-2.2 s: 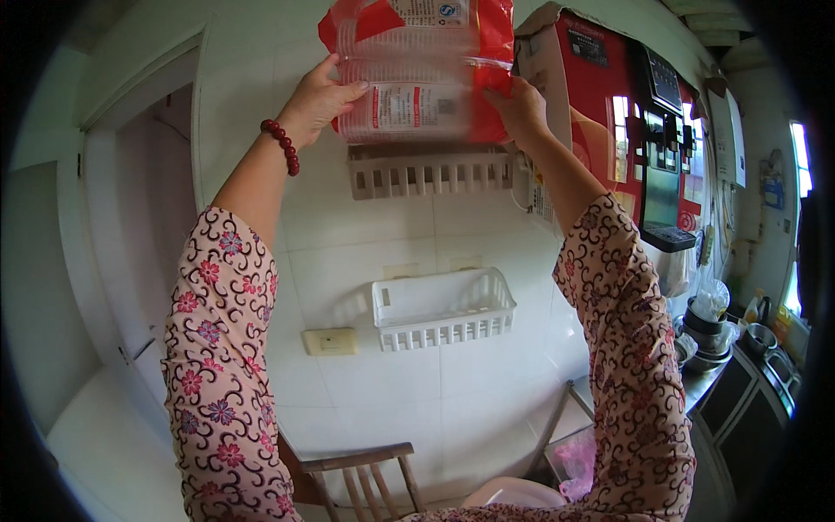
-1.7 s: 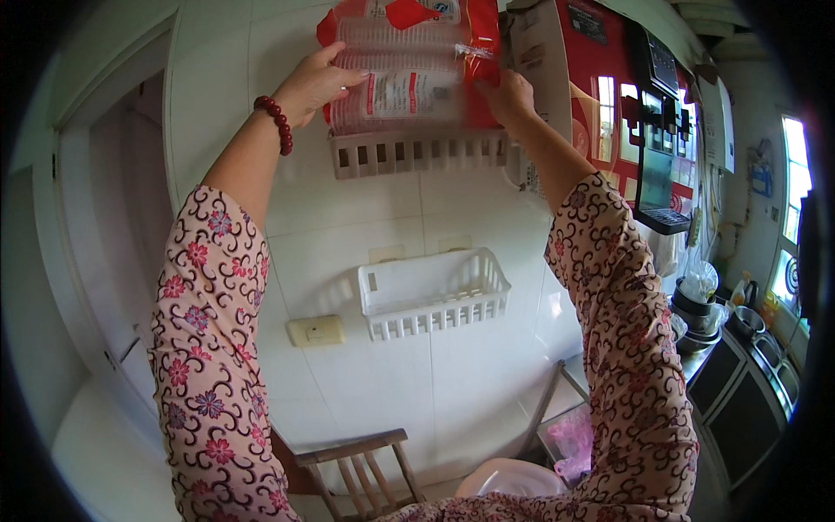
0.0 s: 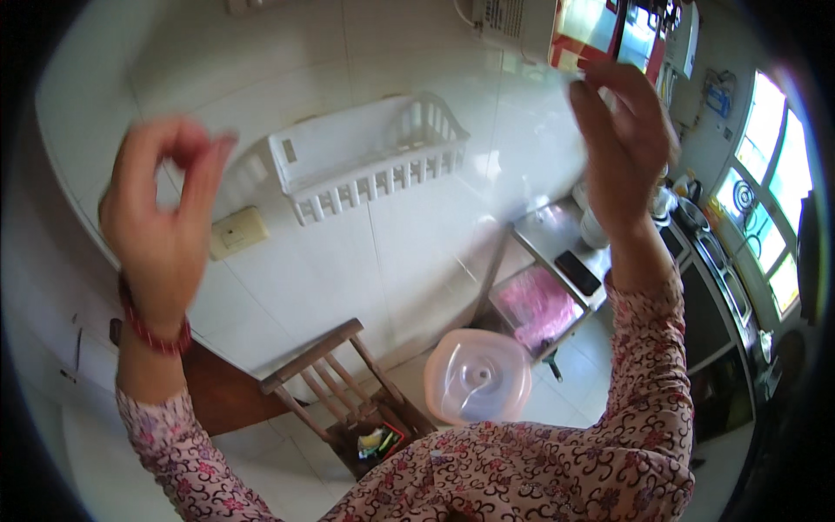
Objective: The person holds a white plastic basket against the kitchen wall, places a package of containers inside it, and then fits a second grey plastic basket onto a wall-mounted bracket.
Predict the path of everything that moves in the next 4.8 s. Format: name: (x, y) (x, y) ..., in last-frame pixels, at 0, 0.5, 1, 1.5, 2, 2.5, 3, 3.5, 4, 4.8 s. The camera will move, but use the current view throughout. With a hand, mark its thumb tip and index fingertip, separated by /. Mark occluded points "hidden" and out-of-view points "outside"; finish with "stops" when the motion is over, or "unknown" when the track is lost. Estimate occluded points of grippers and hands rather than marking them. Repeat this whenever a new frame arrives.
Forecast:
grey slotted plastic basket: hidden hidden (755, 245) (755, 245) (755, 245) (755, 245) (743, 235) (749, 229) (745, 268) (720, 311)

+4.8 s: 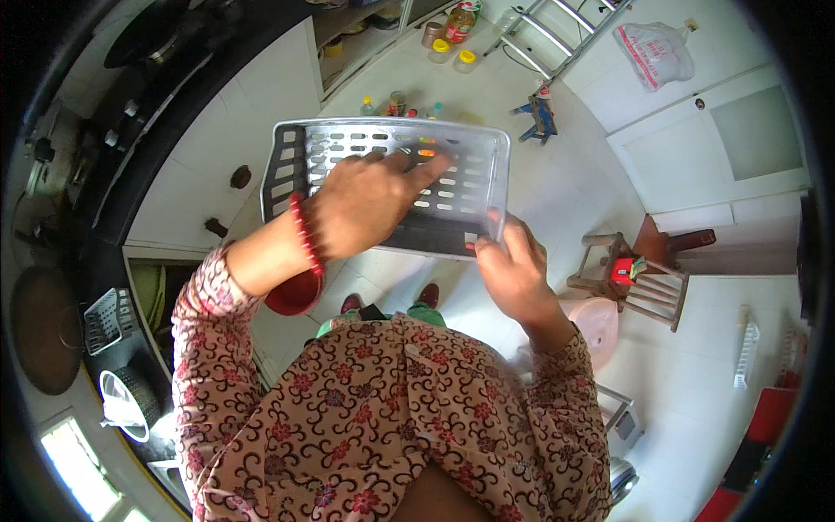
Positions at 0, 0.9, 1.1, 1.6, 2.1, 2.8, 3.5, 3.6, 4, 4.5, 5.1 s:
grey slotted plastic basket: (389, 187) (640, 161) (639, 165) (636, 160) (655, 155) (654, 39) outside outside outside outside outside
left hand: (412, 192)/(451, 156) (667, 148)/(683, 142) (669, 157)/(683, 149) (665, 145)/(675, 138) (674, 144)/(674, 140) (637, 47)/(636, 40) outside outside outside outside outside
right hand: (482, 248)/(488, 245) (692, 188)/(696, 186) (693, 190)/(698, 188) (691, 178)/(692, 170) (694, 158)/(695, 154) (671, 60)/(672, 58) outside outside outside outside outside

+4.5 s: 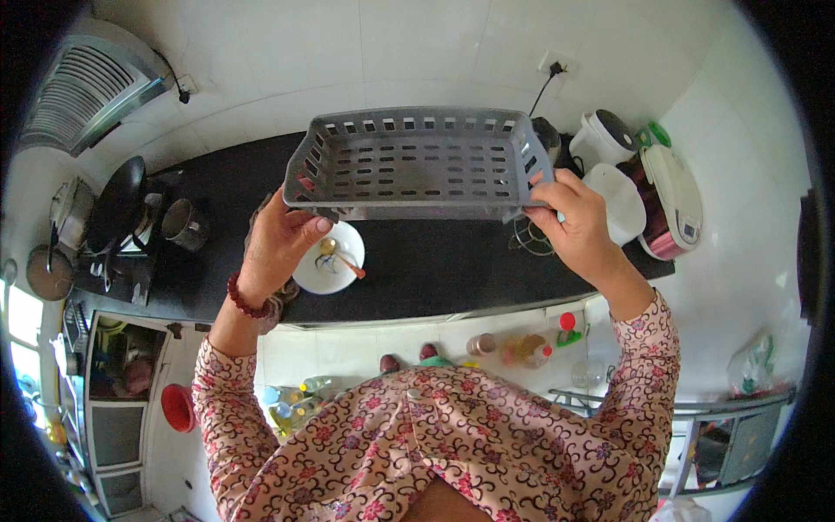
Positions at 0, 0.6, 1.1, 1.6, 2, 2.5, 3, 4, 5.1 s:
grey slotted plastic basket: (419, 163) (419, 153) (395, 108) (395, 126) (413, 128) (383, 127) (400, 124) (413, 129) (413, 116)
left hand: (328, 221)/(321, 182) (329, 192)/(326, 164) (302, 124)/(304, 126) (298, 127)/(303, 125) (317, 113)/(317, 120) (290, 111)/(292, 121) (312, 126)/(311, 125) (327, 124)/(324, 117) (328, 135)/(321, 125)
right hand: (527, 213)/(535, 199) (525, 190)/(528, 180) (490, 119)/(500, 113) (491, 121)/(506, 115) (500, 106)/(511, 109) (476, 109)/(484, 108) (497, 126)/(511, 121) (500, 131)/(514, 126) (509, 142)/(525, 137)

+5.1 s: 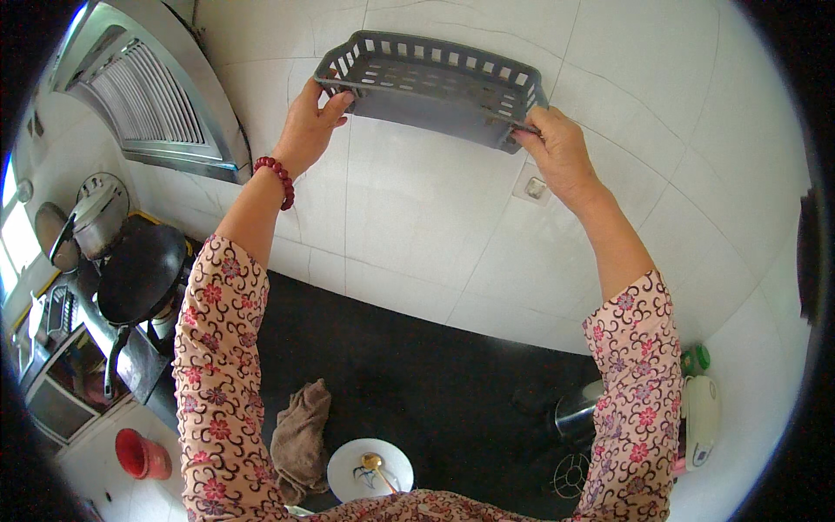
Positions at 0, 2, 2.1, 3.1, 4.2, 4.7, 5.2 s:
grey slotted plastic basket: (432, 90) (342, 224) (341, 218) (360, 200) (369, 185) (367, 185) (361, 184)
left hand: (348, 90)/(343, 82) (312, 191)/(301, 162) (310, 191)/(292, 158) (325, 184)/(323, 150) (332, 157)/(333, 145) (326, 162)/(323, 154) (323, 151)/(322, 143)
right hand: (516, 135)/(532, 133) (406, 232)/(416, 202) (405, 245)/(417, 215) (383, 228)/(395, 230) (392, 210)/(403, 216) (385, 213)/(397, 222) (377, 212)/(390, 220)

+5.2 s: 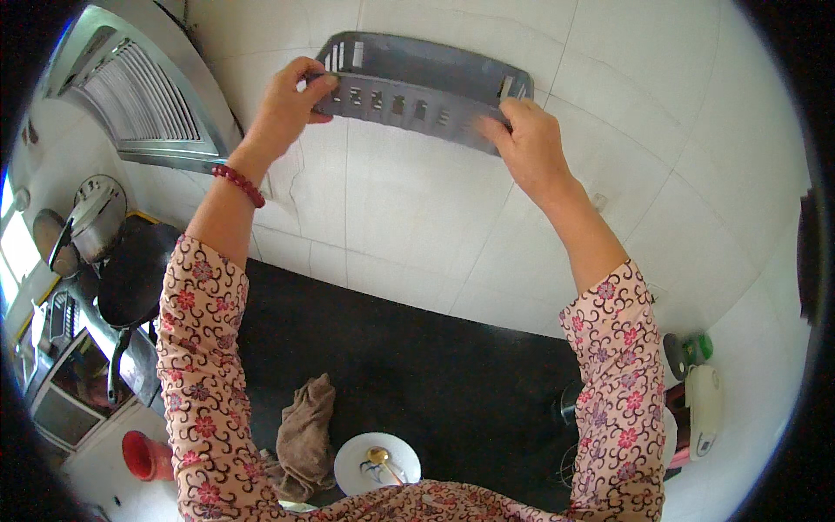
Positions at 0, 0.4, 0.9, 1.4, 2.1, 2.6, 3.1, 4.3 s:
grey slotted plastic basket: (421, 91) (425, 87) (427, 98) (429, 108) stops
left hand: (333, 76)/(330, 75) (338, 63)/(337, 65) (344, 87)/(339, 92) (347, 100)/(342, 109) (351, 108)/(347, 109) (347, 105)/(340, 107) (346, 103)/(337, 111) (350, 98)/(336, 106)
right hand: (474, 122)/(503, 130) (481, 105)/(512, 120) (476, 124)/(505, 139) (478, 137)/(508, 147) (471, 146)/(499, 154) (465, 138)/(491, 149) (471, 125)/(499, 140) (477, 129)/(500, 144)

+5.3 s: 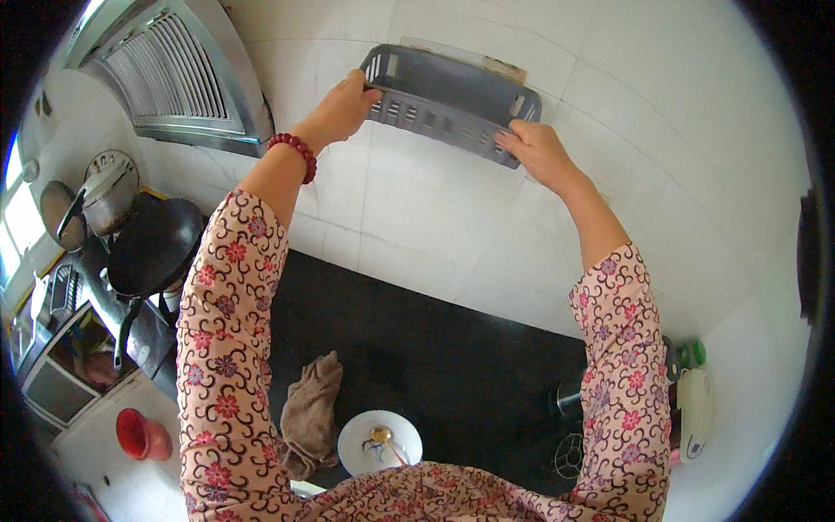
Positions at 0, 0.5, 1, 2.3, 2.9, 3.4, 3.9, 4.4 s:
grey slotted plastic basket: (450, 104) (441, 108) (436, 116) (453, 100) (446, 95) (445, 101) (447, 96) (444, 102)
left hand: (378, 89)/(364, 90) (372, 100)/(359, 101) (358, 100)/(350, 99) (377, 79)/(369, 87) (369, 72)/(365, 80) (362, 84)/(356, 92) stops
right hand: (495, 136)/(515, 149) (483, 143)/(502, 154) (480, 139)/(504, 151) (506, 119)/(530, 138) (497, 108)/(519, 128) (494, 115)/(514, 133) (492, 121)/(515, 144) (500, 116)/(519, 142)

